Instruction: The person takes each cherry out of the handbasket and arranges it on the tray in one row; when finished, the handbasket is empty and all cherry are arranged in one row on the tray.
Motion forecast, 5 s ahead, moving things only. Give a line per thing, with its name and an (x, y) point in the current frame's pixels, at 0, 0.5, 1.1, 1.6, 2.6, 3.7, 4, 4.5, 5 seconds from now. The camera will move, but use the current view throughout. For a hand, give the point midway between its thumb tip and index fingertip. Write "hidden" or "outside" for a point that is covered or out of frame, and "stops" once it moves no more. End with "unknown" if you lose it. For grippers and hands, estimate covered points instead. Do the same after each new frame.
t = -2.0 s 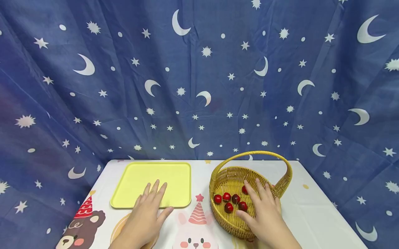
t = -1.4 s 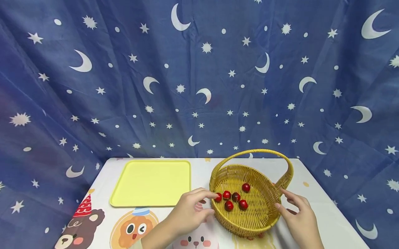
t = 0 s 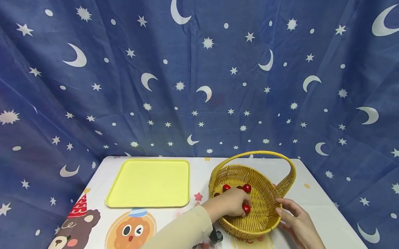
red cherry: (246, 208) (244, 202) (176, 183) (182, 182) hidden (183, 182) stops
red cherry: (227, 206) (227, 206) (227, 206) (227, 206) (227, 206) (237, 207) (240, 207) (243, 204) (207, 192)
left hand: (247, 212) (245, 205) (180, 186) (184, 184) (197, 192) (235, 209) (239, 211) (247, 207) (211, 194)

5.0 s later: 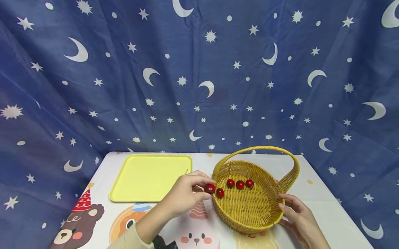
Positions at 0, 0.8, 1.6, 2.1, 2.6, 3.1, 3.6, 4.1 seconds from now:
red cherry: (209, 188) (172, 176) stops
red cherry: (220, 193) (220, 193) (220, 193) (220, 193) (227, 195) (233, 197) (240, 199) (238, 198)
left hand: (213, 189) (174, 179) (175, 179) (201, 188) (241, 198) (236, 197) (237, 202) (240, 203)

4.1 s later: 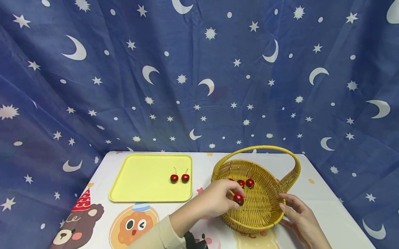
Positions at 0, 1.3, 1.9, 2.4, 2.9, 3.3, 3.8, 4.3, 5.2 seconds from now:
red cherry: (239, 199) (162, 177) stops
red cherry: (231, 180) (231, 180) (231, 180) (231, 180) (234, 185) (236, 189) (240, 194) (245, 196) (171, 176)
left hand: (240, 203) (166, 178) (165, 178) (183, 176) (242, 197) (245, 187) (239, 197) (247, 198) (175, 177)

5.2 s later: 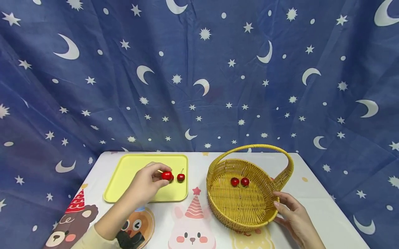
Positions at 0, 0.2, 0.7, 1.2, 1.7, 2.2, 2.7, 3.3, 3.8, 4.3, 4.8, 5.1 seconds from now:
red cherry: (166, 176) (150, 174) (145, 178) stops
red cherry: (235, 182) (235, 182) (235, 182) (235, 182) (235, 182) (235, 182) (235, 182) (236, 184) (239, 194) (238, 194) (188, 188) (146, 177)
left hand: (170, 177) (153, 175) (148, 179) (148, 177) (151, 173) (210, 192) (240, 187) (238, 189) (238, 197) (245, 196) (191, 189) (149, 175)

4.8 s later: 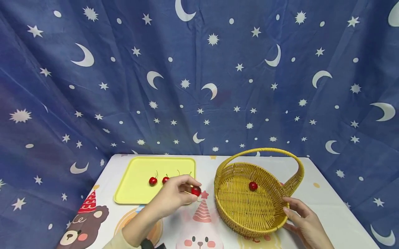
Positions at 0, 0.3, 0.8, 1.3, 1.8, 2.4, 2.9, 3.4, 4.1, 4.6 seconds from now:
red cherry: (196, 191) (154, 179) (142, 179) stops
left hand: (199, 192) (158, 178) (143, 177) (141, 177) (143, 178) (143, 179) (145, 174) (205, 192) (255, 190) (255, 193)

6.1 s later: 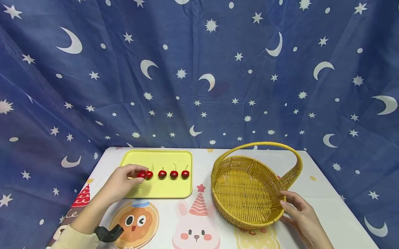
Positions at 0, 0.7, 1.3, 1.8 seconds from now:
red cherry: (141, 175) (125, 173) stops
left hand: (147, 175) (128, 173) (128, 173) (126, 171)

